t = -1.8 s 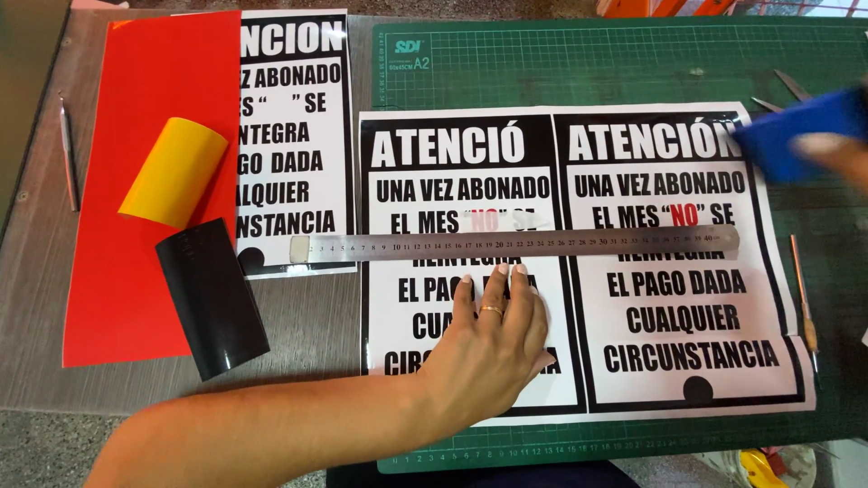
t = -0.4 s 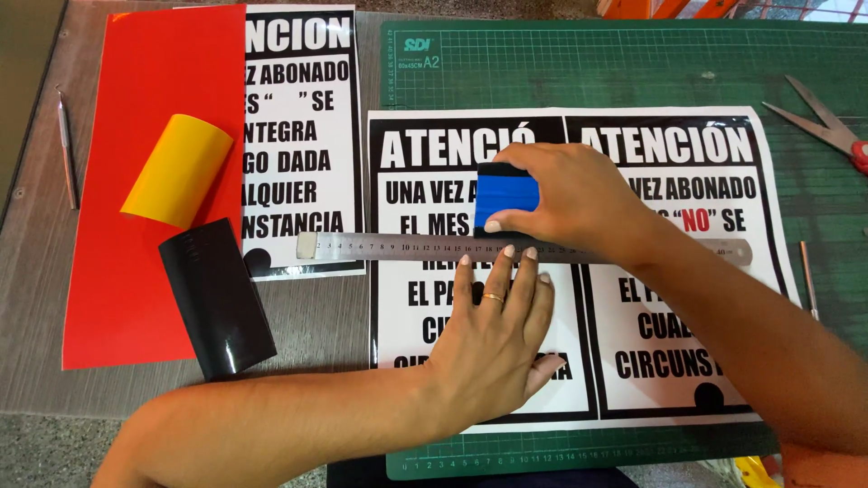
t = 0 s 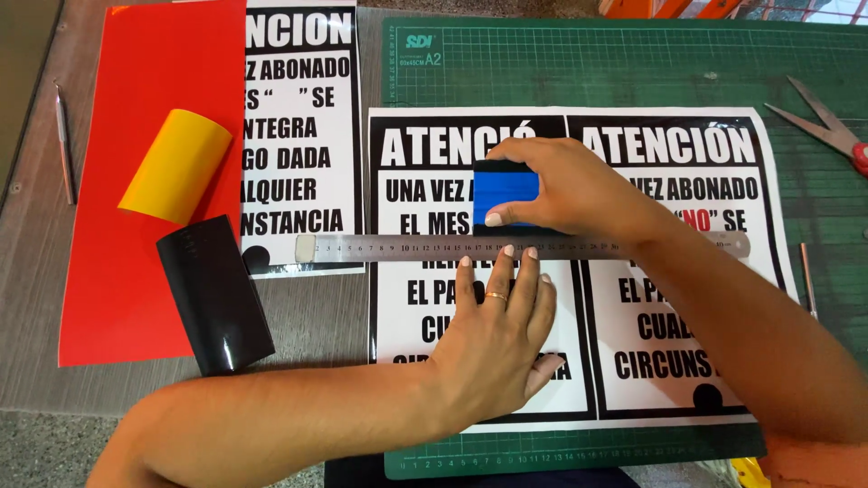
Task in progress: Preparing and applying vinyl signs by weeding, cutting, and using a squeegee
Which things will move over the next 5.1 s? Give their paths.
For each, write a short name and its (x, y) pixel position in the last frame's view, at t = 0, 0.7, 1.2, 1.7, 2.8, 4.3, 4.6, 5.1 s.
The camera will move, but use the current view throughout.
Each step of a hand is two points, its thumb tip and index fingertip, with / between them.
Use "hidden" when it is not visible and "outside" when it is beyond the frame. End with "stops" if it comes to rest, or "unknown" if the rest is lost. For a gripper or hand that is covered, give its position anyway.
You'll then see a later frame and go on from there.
blue squeegee: (510, 197) (512, 180) (534, 193) (522, 179) (544, 183) (844, 157) stops
steel ruler: (522, 247) (526, 255) (520, 265) stops
right hand: (486, 223)/(487, 163) (487, 204)/(507, 145) (545, 193)/(519, 202) (532, 183)/(501, 221) (548, 191)/(518, 219) (560, 226)/(554, 224) (552, 211)/(552, 210) (517, 183)/(514, 186)

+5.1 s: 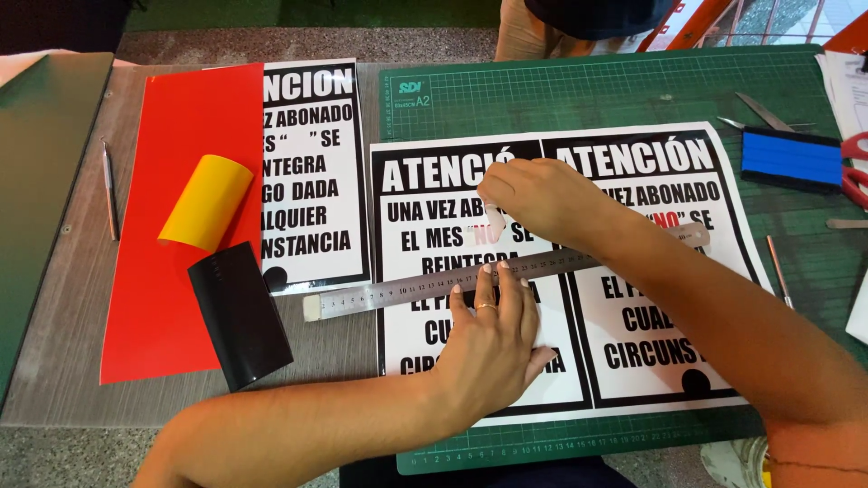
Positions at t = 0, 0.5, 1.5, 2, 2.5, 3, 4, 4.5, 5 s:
strip of translucent transfer tape: (490, 225) (499, 226) (511, 236) (502, 239) stops
metal weeding hook: (781, 278) (781, 278) (800, 259) (737, 190) (575, 212) (556, 221) (562, 216) (564, 218) (573, 215)
left hand: (558, 352)/(526, 282) (557, 352)/(525, 281) (552, 307)/(503, 234) (496, 252)/(488, 197) (463, 246)/(464, 233) (461, 232)/(462, 233) (468, 241)/(466, 242) stops
right hand: (502, 200)/(498, 202) (545, 194)/(511, 193) (811, 298)/(821, 272) (710, 170)/(734, 182) (548, 218)/(537, 213) (533, 223)/(518, 219) (543, 218)/(526, 216) (541, 218)/(525, 218) (550, 217)/(535, 216)

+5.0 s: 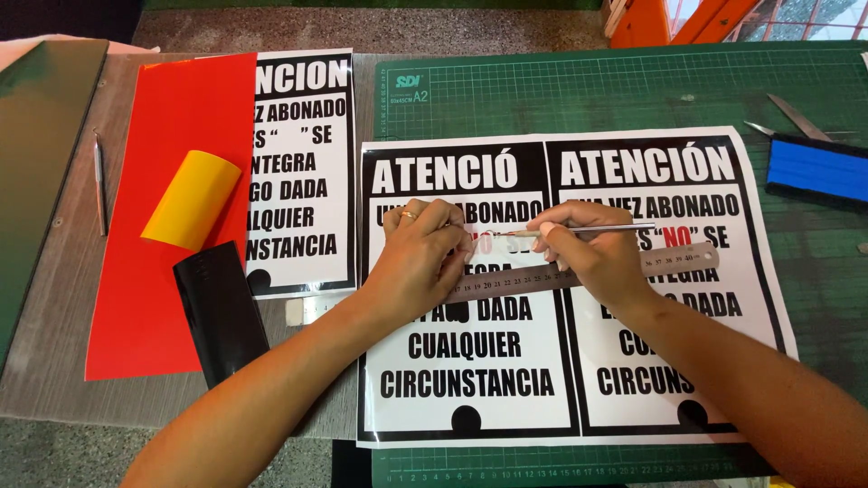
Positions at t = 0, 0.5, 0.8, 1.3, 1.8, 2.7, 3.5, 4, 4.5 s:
strip of translucent transfer tape: (492, 244) (492, 244) (492, 245) (494, 245) (498, 247) (498, 245) (499, 252) (495, 255) (501, 277)
left hand: (463, 254)/(460, 256) (464, 252)/(461, 255) (465, 252)/(462, 255) (469, 250)/(464, 259) (471, 254)/(466, 265) (472, 247)/(471, 255) (493, 275)/(474, 278) (497, 285)/(483, 281) (511, 312)/(495, 309)

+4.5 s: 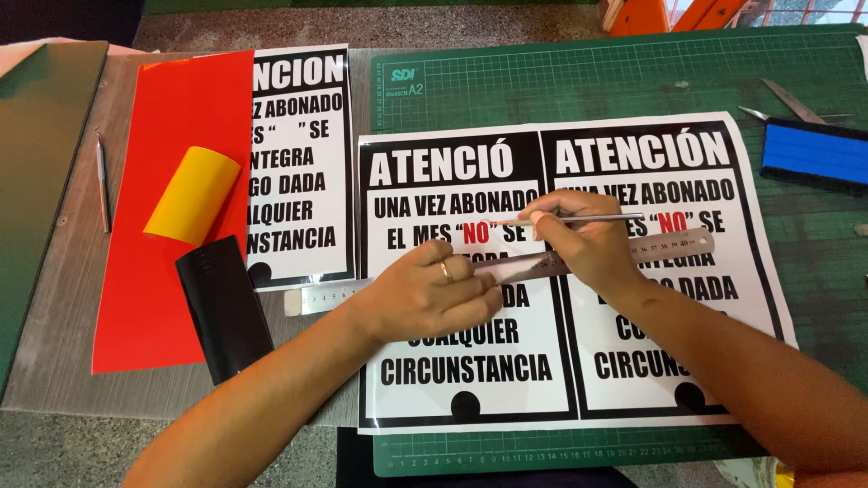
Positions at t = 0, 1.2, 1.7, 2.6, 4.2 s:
steel ruler: (503, 270) (503, 270) (503, 270) (485, 190) (511, 159)
double black-and-white ATENCIÓN sign sheet: (560, 270) (560, 270) (560, 270) (546, 190) (569, 157)
strip of translucent transfer tape: (496, 264) (430, 229) (237, 104) (272, 98) (302, 113)
metal weeding hook: (564, 220) (635, 194) (604, 395) (571, 261) (689, 223)
left hand: (507, 298)/(492, 296) (373, 235)/(368, 247) (277, 204)/(206, 196) (275, 189)/(283, 175) (297, 183)/(303, 177)
right hand: (538, 220)/(519, 218) (624, 191)/(579, 168) (564, 426)/(560, 346) (535, 298)/(541, 235) (696, 255)/(693, 216)

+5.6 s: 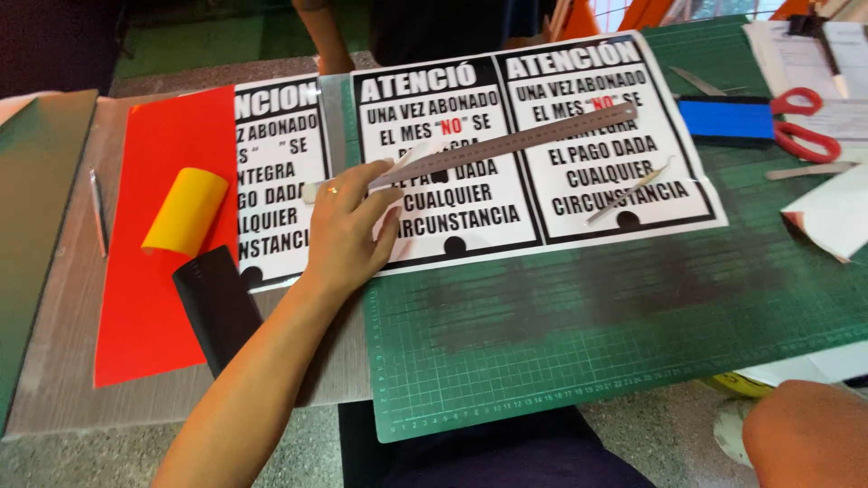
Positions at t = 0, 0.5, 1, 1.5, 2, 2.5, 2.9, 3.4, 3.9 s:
strip of translucent transfer tape: (411, 159) (411, 160) (397, 160) (391, 165) (406, 175) (471, 233) (513, 234) (570, 237) (543, 299)
white backing sheet with red letters: hidden hidden (800, 237) (509, 324) (493, 320) stops
left hand: (393, 207)/(399, 195) (394, 204)/(400, 196) (381, 201)/(389, 195) (370, 197)/(381, 189) (372, 197)/(376, 191) (462, 245)/(470, 237) (515, 213)/(561, 202) (544, 259)/(509, 165) (508, 304)/(522, 299)

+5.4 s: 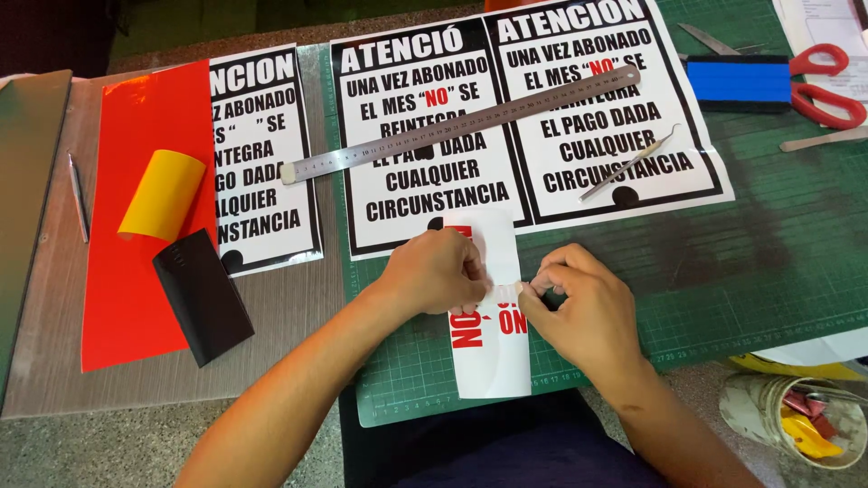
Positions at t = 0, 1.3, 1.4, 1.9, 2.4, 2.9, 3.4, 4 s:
blue squeegee: (739, 83) (739, 83) (739, 83) (748, 85) (795, 52) (548, 328) (555, 336) (540, 344)
left hand: (473, 293)/(477, 294) (495, 346)/(490, 310) (495, 348)/(489, 312) (494, 349)/(493, 320) (494, 349)/(490, 322) (497, 347)/(491, 316) (487, 340)/(490, 317) (487, 343)/(491, 317)
right hand: (526, 292)/(539, 304) (483, 389)/(490, 303) (495, 389)/(511, 294) (779, 105)/(794, 44) (805, 54)/(812, 43) (547, 327)/(528, 335) (536, 338)/(532, 337) (529, 342)/(525, 340)

